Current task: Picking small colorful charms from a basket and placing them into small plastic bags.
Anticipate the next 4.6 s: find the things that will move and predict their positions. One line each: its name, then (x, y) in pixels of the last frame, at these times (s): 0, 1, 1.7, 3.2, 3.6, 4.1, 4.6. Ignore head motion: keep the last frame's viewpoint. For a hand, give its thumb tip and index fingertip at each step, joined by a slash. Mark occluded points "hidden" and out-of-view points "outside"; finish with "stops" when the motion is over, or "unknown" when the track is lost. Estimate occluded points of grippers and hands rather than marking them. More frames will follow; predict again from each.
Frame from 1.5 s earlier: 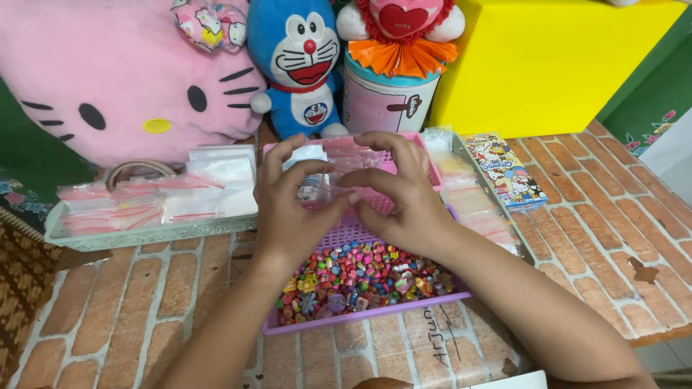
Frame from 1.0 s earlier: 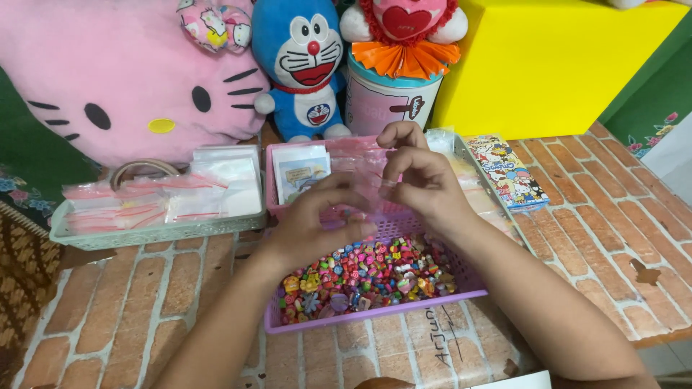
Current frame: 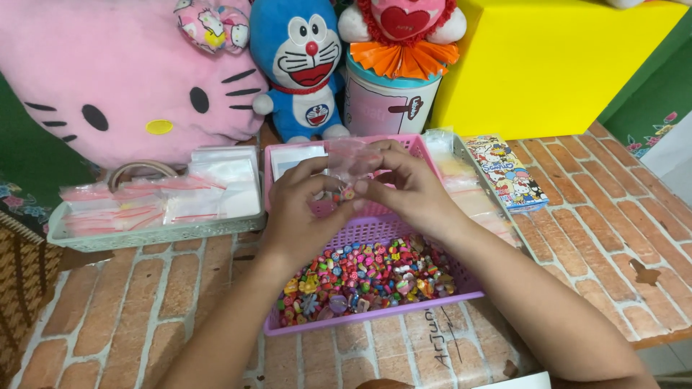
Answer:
left hand: (363, 204)/(350, 193) (347, 186)/(331, 184) (341, 183)/(331, 187) (351, 196)/(342, 184) (346, 191)/(340, 186) (346, 190)/(338, 189) (351, 190)/(339, 187)

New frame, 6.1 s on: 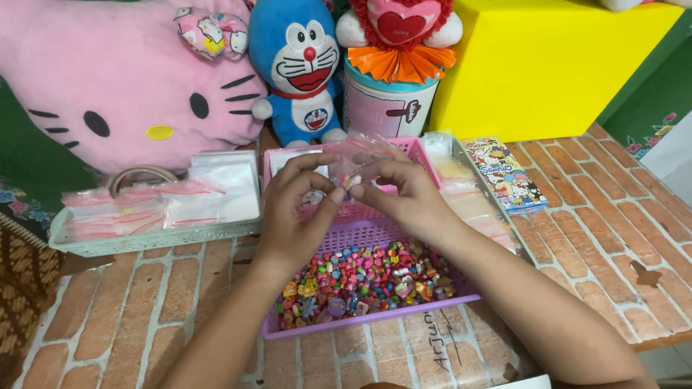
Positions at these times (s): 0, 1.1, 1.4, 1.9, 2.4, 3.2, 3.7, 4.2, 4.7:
small clear zip bag with pink and white charms: (355, 164) (352, 172) (348, 174) (344, 172) (344, 175) (346, 188) (348, 193) stops
left hand: (340, 188)/(335, 198) (345, 187)/(330, 201) (354, 200)/(343, 192) (346, 193)/(337, 192) (344, 193)/(334, 201) (338, 185)/(338, 182) (334, 182)/(332, 183) stops
right hand: (350, 190)/(351, 182) (355, 185)/(349, 189) (355, 186)/(355, 197) (354, 189)/(351, 185) (358, 187)/(354, 181) (356, 187)/(355, 185) (359, 184)/(355, 180) stops

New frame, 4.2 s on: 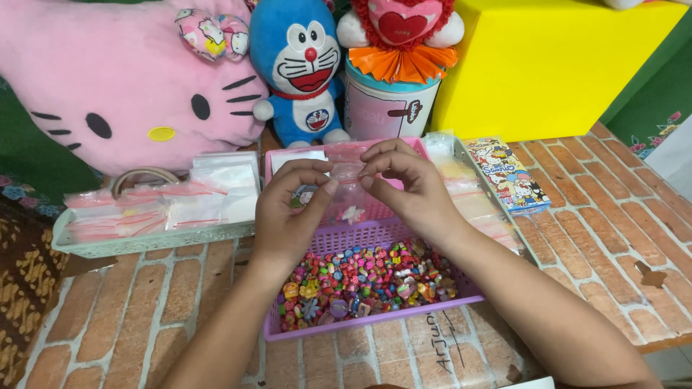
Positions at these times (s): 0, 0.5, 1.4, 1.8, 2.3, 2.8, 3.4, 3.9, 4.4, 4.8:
left hand: (332, 182)/(330, 186) (333, 182)/(331, 187) (337, 185)/(335, 187) (341, 188)/(337, 189) (342, 191)/(339, 191) (344, 192)/(341, 193) (344, 194)/(346, 195) (343, 190)/(342, 189) (341, 189)/(340, 190) (334, 181)/(335, 187)
right hand: (361, 182)/(359, 176) (363, 182)/(361, 181) (363, 186)/(361, 183) (363, 185)/(363, 184) (358, 190)/(358, 186) (353, 194)/(348, 188) (356, 194)/(356, 192) (359, 187)/(356, 187) (361, 185)/(362, 183) (360, 183)/(360, 177)

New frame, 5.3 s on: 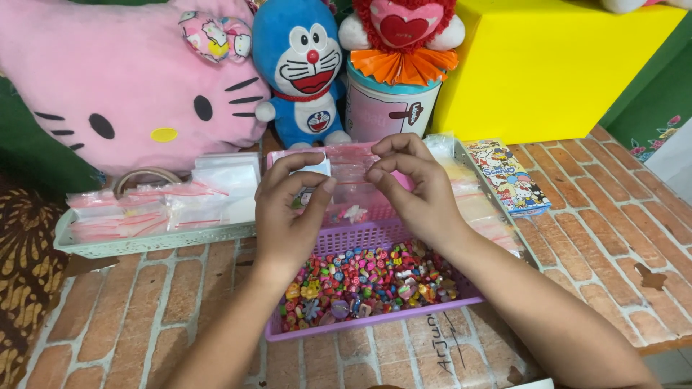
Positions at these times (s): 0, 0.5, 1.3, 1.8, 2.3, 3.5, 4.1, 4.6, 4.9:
small clear zip bag with pink and white charms: (351, 198) (346, 196) (347, 198) (343, 186) (389, 170) (375, 175) stops
right hand: (371, 172)/(369, 177) (363, 183)/(366, 183) (357, 185)/(348, 180) (375, 173)/(367, 168) (403, 160)/(401, 157) (392, 157)/(393, 157) (449, 154)/(443, 147) (466, 184)/(453, 181) (469, 170)/(463, 165)

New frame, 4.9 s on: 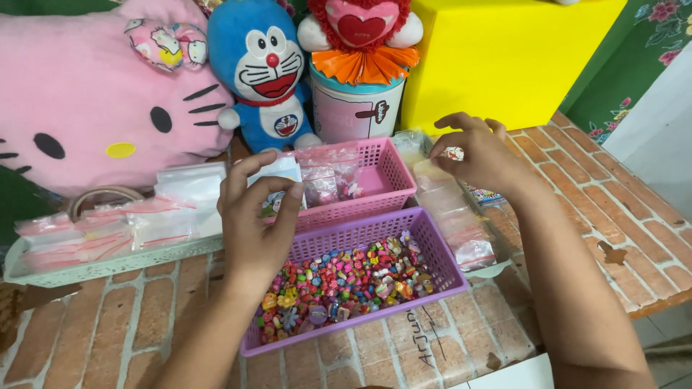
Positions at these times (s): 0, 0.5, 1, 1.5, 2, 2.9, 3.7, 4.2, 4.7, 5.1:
small clear zip bag with red seal: (432, 174) (400, 158) (328, 170) (314, 186) (321, 195) (317, 207) (315, 210) (289, 198) (270, 194) (270, 195)
left hand: (295, 184)/(296, 193) (323, 203)/(315, 192) (315, 198)/(313, 203) (315, 197)/(310, 208) (310, 199)/(286, 169) (340, 219)/(315, 167) (352, 223)/(314, 165) (319, 195)/(295, 176) (298, 185)/(275, 163) (304, 187)/(278, 163)
right hand: (439, 165)/(433, 161) (424, 145)/(424, 137) (358, 163)/(353, 137) (315, 220)/(325, 204) (339, 206)/(341, 202) (328, 214)/(330, 208) (327, 221)/(325, 217) (347, 200)/(337, 192) (334, 292)/(332, 289) (336, 297)/(333, 295)

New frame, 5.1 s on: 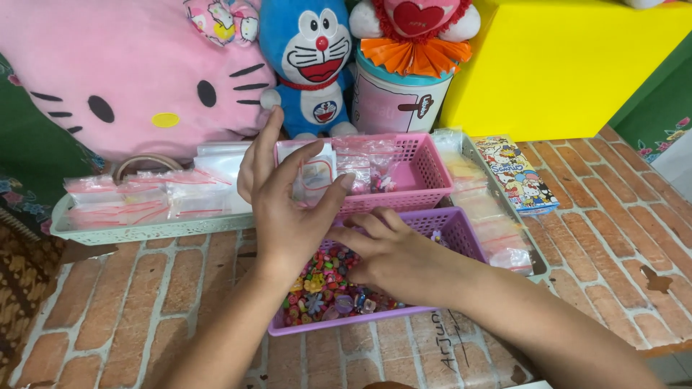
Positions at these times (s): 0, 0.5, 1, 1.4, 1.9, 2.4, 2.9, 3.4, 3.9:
small clear zip bag with red seal: (315, 178) (317, 180) (321, 181) (322, 183) (323, 182) (323, 181) (355, 202) (355, 202) (308, 175)
small cream charm: hidden hidden hidden hidden hidden (373, 228) (371, 192) hidden hidden
left hand: (348, 174)/(326, 147) (353, 177)/(329, 148) (358, 180)/(334, 149) (359, 181)/(337, 150) (361, 182)/(337, 151) (359, 181)/(335, 158) (377, 216)/(362, 174) (378, 217)/(366, 177) (339, 170)/(314, 143)
right hand: (365, 289)/(361, 287) (362, 276)/(367, 277) (380, 290)/(362, 307) (376, 304)/(364, 315) (373, 311)/(366, 312) (372, 233)/(371, 222) (380, 196)/(374, 181) (375, 198)/(374, 185) (362, 252)/(350, 250)

